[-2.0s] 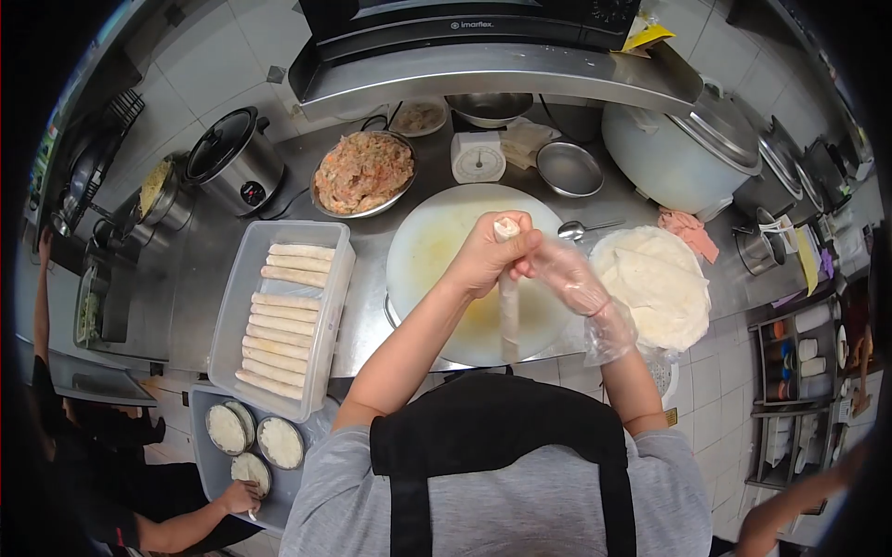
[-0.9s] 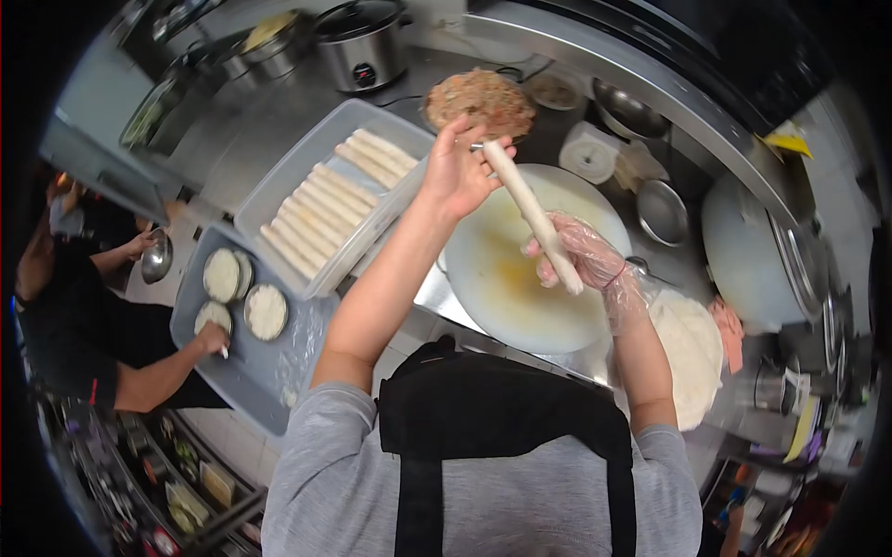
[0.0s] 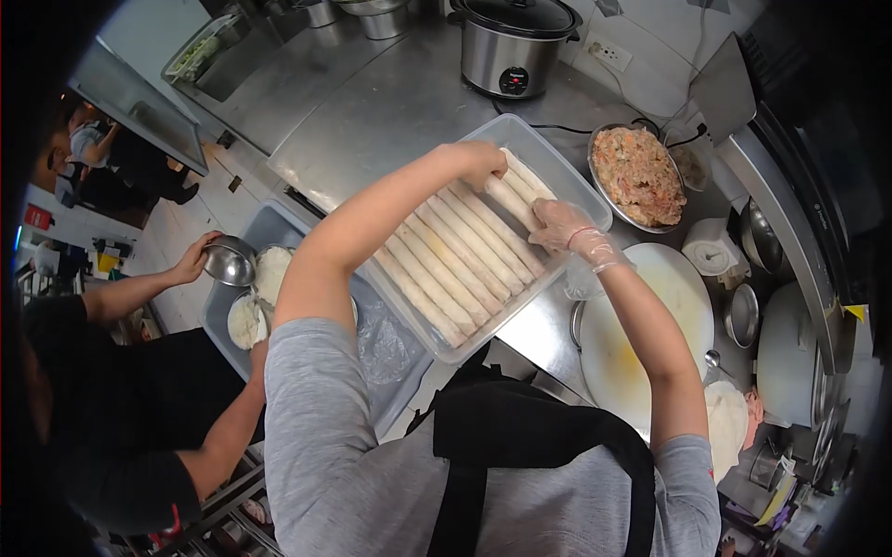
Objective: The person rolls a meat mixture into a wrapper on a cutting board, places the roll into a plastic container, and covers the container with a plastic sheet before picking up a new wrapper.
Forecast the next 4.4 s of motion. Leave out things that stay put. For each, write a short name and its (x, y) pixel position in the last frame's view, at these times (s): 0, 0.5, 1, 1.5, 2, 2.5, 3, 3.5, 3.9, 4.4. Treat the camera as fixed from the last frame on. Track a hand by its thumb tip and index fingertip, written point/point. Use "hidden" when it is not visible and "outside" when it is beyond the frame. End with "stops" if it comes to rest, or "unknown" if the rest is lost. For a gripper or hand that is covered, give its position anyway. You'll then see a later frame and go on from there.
wrapped spring roll: (511, 203) (513, 221) (510, 214) stops
thin round wrapper: (725, 425) (725, 425) (725, 425) (725, 425) (716, 441) (727, 428) (686, 346) (664, 346) (643, 347) (641, 349)
left hand: (477, 185)/(491, 177) (489, 193)/(499, 201) (671, 358)/(680, 344) (755, 483)/(771, 479) (706, 451)/(717, 444) (754, 422)/(748, 428) (688, 356)/(683, 355) (658, 332)/(656, 324) (628, 326)/(630, 300) (619, 323)/(618, 315)
right hand: (535, 234)/(537, 218) (535, 243)/(542, 241) (625, 231)/(621, 219) (726, 436)/(728, 429) (713, 474)/(720, 469) (744, 453)/(748, 439) (710, 354)/(701, 355) (712, 364)/(705, 361) (679, 373)/(681, 371) (688, 361)/(689, 348)

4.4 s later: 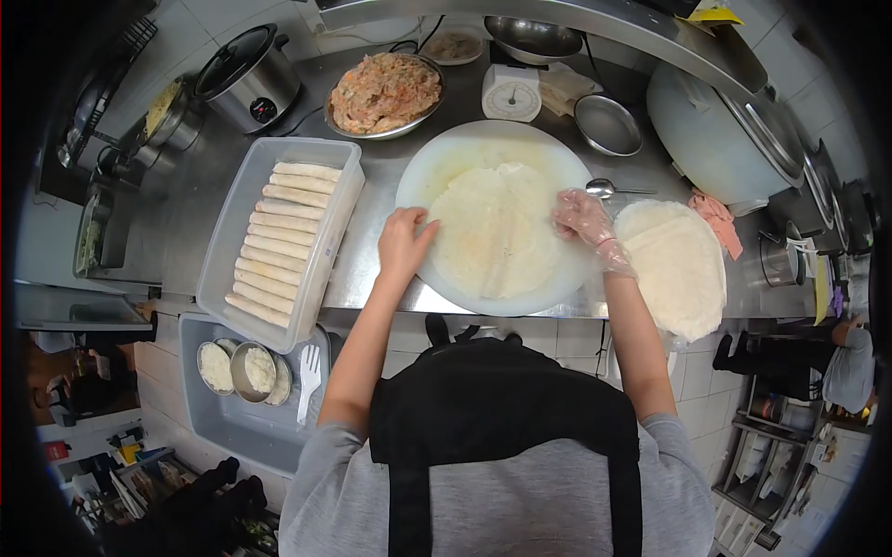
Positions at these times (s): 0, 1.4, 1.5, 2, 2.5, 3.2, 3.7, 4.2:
portion of meat filling: hidden hidden hidden hidden hidden hidden (400, 53) (401, 35)
left hand: (432, 225)/(427, 218) (440, 258)/(447, 235) (430, 260)/(437, 237) (411, 252)/(406, 234) (382, 281)/(382, 267) (377, 279)/(378, 265) (386, 290)/(389, 275) (414, 292)/(418, 278)
right hand: (556, 209)/(556, 196) (585, 213)/(602, 200) (588, 213)/(608, 198) (506, 151)/(507, 135) (340, 90)/(357, 65) (357, 70)/(366, 65) (375, 50)/(379, 37) outside/(390, 1)

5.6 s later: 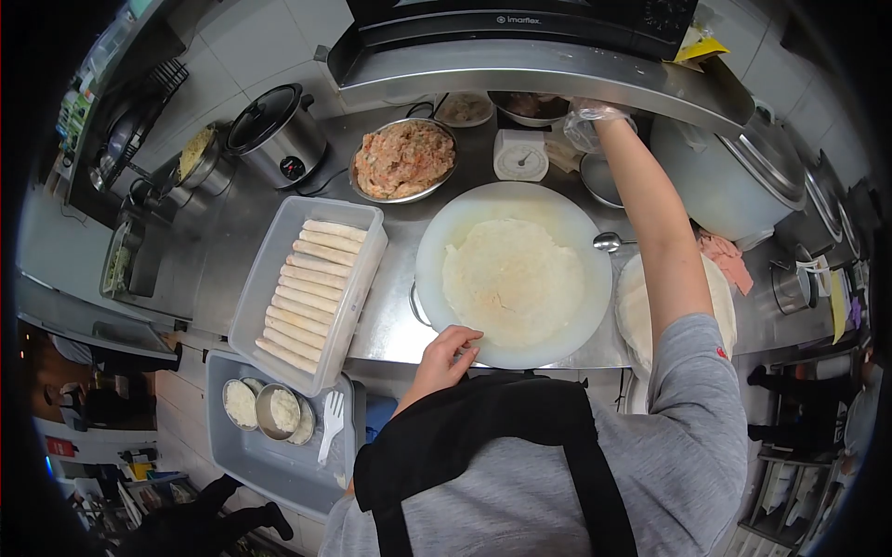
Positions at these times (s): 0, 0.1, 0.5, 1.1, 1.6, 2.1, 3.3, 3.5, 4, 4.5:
portion of meat filling: (527, 104) (527, 104) (527, 104) (527, 104) (527, 104) (527, 104) (524, 251) (507, 286) (503, 285) (497, 285)
left hand: (476, 349)/(479, 336) (475, 348)/(477, 334) (432, 352)/(433, 338) (437, 345)/(440, 330) (472, 335)/(477, 321) (506, 101)/(492, 92) (520, 103)/(515, 88) (490, 183)/(484, 162) (499, 361)/(509, 345) (512, 359)/(520, 337)
right hand: (532, 72)/(522, 71) (499, 89)/(491, 85) (409, 159)/(401, 151) (492, 71)/(501, 59) (561, 74)/(561, 70) (555, 100)/(556, 97) (516, 256)/(516, 237) (504, 291)/(505, 263) (503, 305)/(501, 272) (493, 300)/(489, 275)

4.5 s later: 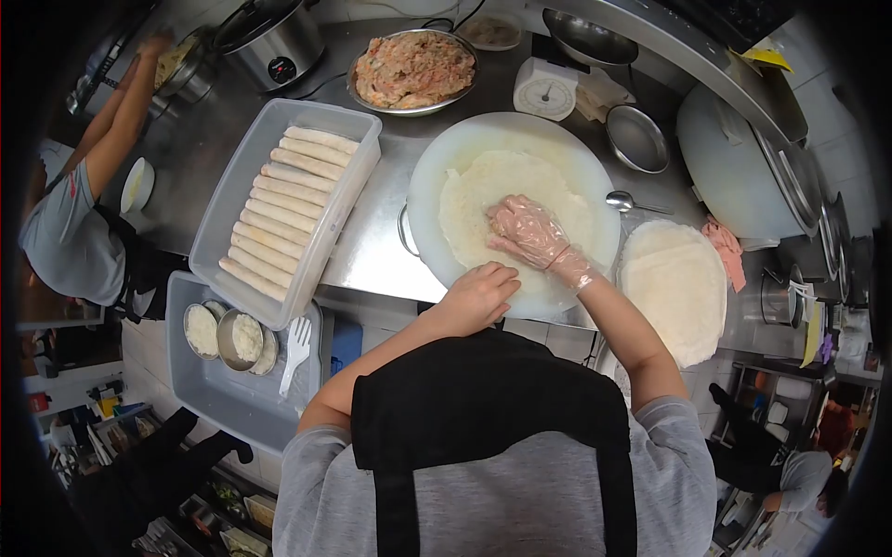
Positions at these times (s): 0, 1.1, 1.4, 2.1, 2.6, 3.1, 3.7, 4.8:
left hand: (507, 307)/(519, 284) (502, 309)/(518, 285) (489, 304)/(504, 276) (484, 309)/(501, 279) (484, 310)/(500, 279) (455, 289)/(463, 265) (455, 291)/(463, 265) (472, 246)/(467, 171)
right hand: (494, 238)/(494, 210) (486, 234)/(483, 199) (508, 260)/(499, 211) (492, 236)/(497, 206) (469, 228)/(472, 206) (479, 250)/(463, 212) (460, 223)/(467, 207) (488, 227)/(489, 211)

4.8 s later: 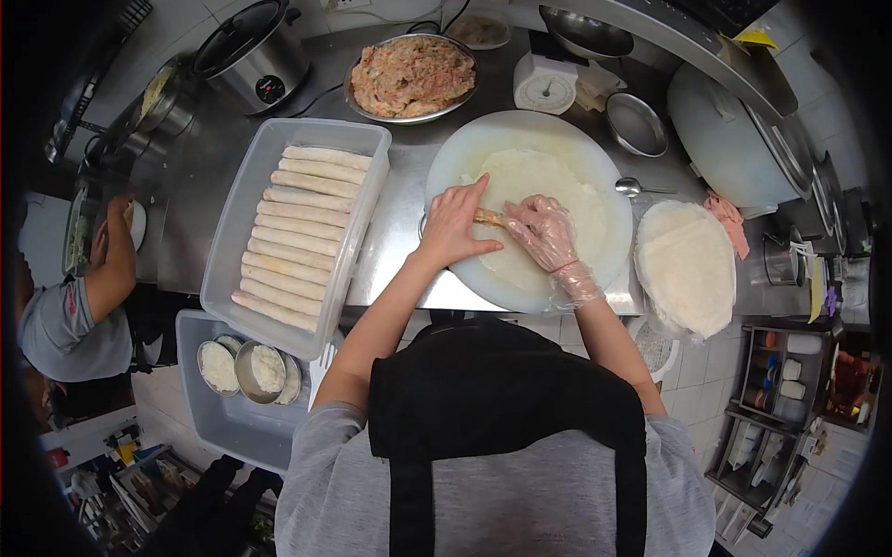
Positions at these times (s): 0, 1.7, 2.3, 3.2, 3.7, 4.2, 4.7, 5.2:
right hand: (512, 228)/(510, 212) (528, 235)/(528, 214) (541, 232)/(544, 205) (552, 236)/(553, 203) (541, 241)/(540, 214) (562, 235)/(564, 213) (554, 240)/(552, 218) (568, 240)/(570, 214)

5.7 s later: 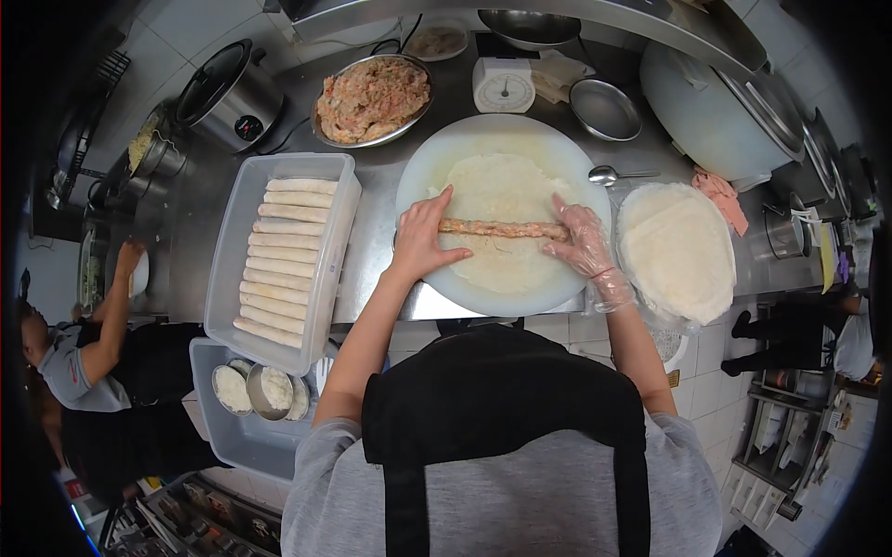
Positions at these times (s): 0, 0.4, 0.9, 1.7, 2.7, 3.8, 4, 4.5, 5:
left hand: (466, 255)/(449, 186) (466, 255)/(449, 186) (466, 255)/(449, 186) (466, 255)/(448, 187) (465, 255)/(445, 187) (443, 261)/(431, 211) (451, 264)/(431, 188) stops
right hand: (548, 247)/(549, 214) (545, 244)/(543, 212) (515, 236)/(517, 214) (551, 240)/(549, 207) (562, 241)/(559, 213) (449, 237)/(445, 220) (459, 236)/(463, 224) (535, 236)/(540, 219) (479, 237)/(475, 219)

